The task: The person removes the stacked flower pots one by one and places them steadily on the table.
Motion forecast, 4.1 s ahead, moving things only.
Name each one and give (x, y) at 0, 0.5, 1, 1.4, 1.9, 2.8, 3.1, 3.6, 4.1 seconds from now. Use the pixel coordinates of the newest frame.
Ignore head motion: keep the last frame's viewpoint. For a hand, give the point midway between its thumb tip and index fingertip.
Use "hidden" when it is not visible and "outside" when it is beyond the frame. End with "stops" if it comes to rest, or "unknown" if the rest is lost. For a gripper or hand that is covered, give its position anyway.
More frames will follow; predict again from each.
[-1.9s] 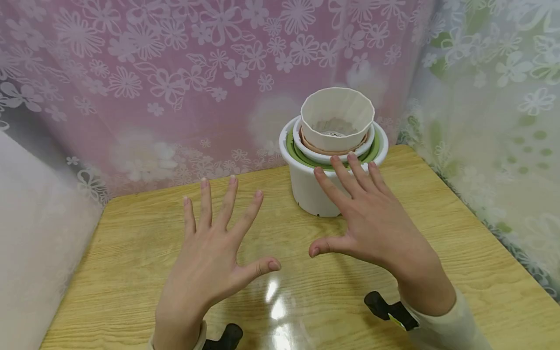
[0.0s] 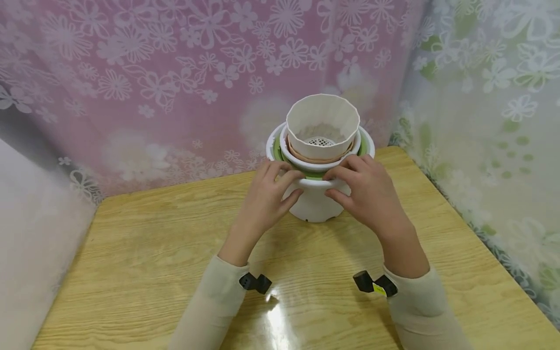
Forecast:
cream faceted flower pot: hidden (315, 139) (305, 149) (298, 156) (291, 163) (279, 170) (279, 170) (292, 149) (347, 117)
orange faceted flower pot: hidden (312, 166) (304, 177) (296, 186) (290, 193) (277, 201) stops
small white flower pot: hidden (311, 174) (303, 185) (296, 194) (290, 202) (278, 208) stops
small green flower pot: hidden hidden hidden hidden (287, 213) (281, 225) stops
large green flower pot: hidden (309, 184) (300, 196) (293, 207) (286, 219) (280, 232) stops
large white flower pot: hidden (311, 199) (303, 209) (297, 218) (290, 227) (284, 237) stops

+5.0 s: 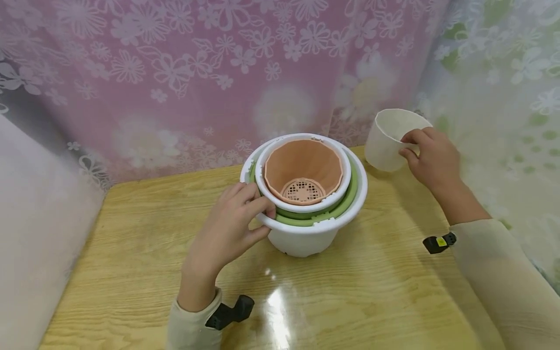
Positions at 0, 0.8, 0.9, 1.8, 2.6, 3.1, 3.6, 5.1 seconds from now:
orange faceted flower pot: (303, 172) (303, 172) (303, 172) (302, 173) (300, 172) (302, 172) (306, 166) (357, 112)

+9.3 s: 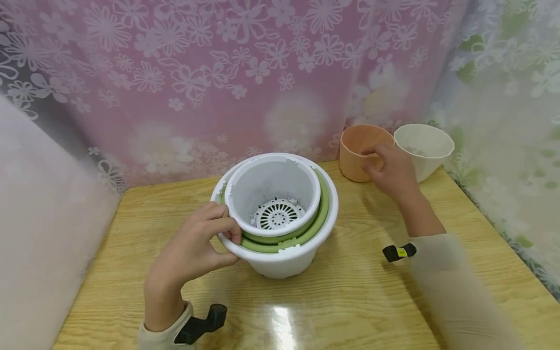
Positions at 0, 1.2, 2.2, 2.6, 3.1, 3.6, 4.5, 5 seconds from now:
small white flower pot: (272, 196) (272, 198) (272, 197) (271, 196) (272, 193) (272, 190) (289, 172) (310, 153)

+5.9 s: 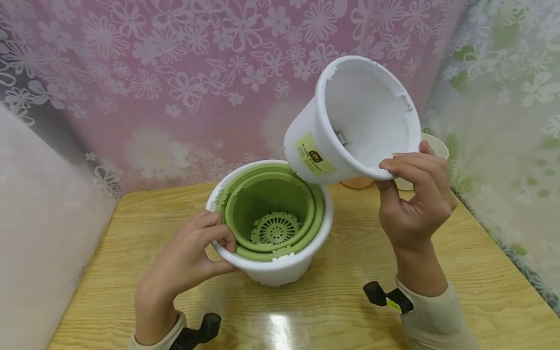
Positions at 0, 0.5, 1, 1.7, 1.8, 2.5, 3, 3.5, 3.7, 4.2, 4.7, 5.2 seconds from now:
small white flower pot: (353, 122) (357, 122) (343, 134) (319, 162) (317, 165) (313, 170) (312, 170) (308, 161) stops
small green flower pot: (270, 211) (270, 211) (262, 214) (254, 218) (255, 217) (256, 218) stops
large green flower pot: (268, 256) (268, 256) (261, 260) (254, 264) stops
large white flower pot: (272, 263) (270, 264) (266, 268) (260, 272) stops
left hand: (241, 261) (239, 261) (231, 264) (220, 269) (220, 268) (222, 268) (223, 268) (225, 266) stops
right hand: (389, 164) (382, 155) (362, 160) (335, 175) (332, 177) (326, 185) (323, 188) (324, 181) (324, 181) (297, 212) (282, 254) (283, 255)

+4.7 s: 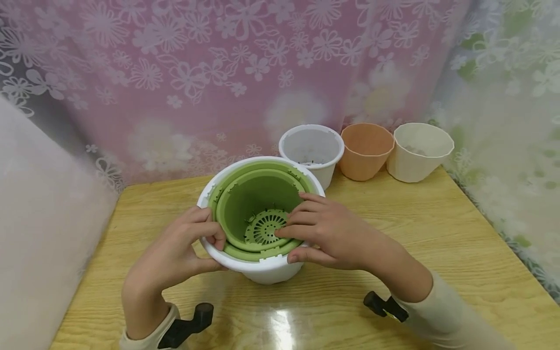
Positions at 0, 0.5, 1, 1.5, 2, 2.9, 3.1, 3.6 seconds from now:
small green flower pot: (262, 210) (265, 210) (266, 211) (268, 206) (267, 206) (266, 200) (269, 197) (302, 168)
right hand: (287, 247) (288, 248) (289, 250) (296, 238) (295, 241) (308, 220) (315, 215) (355, 201)

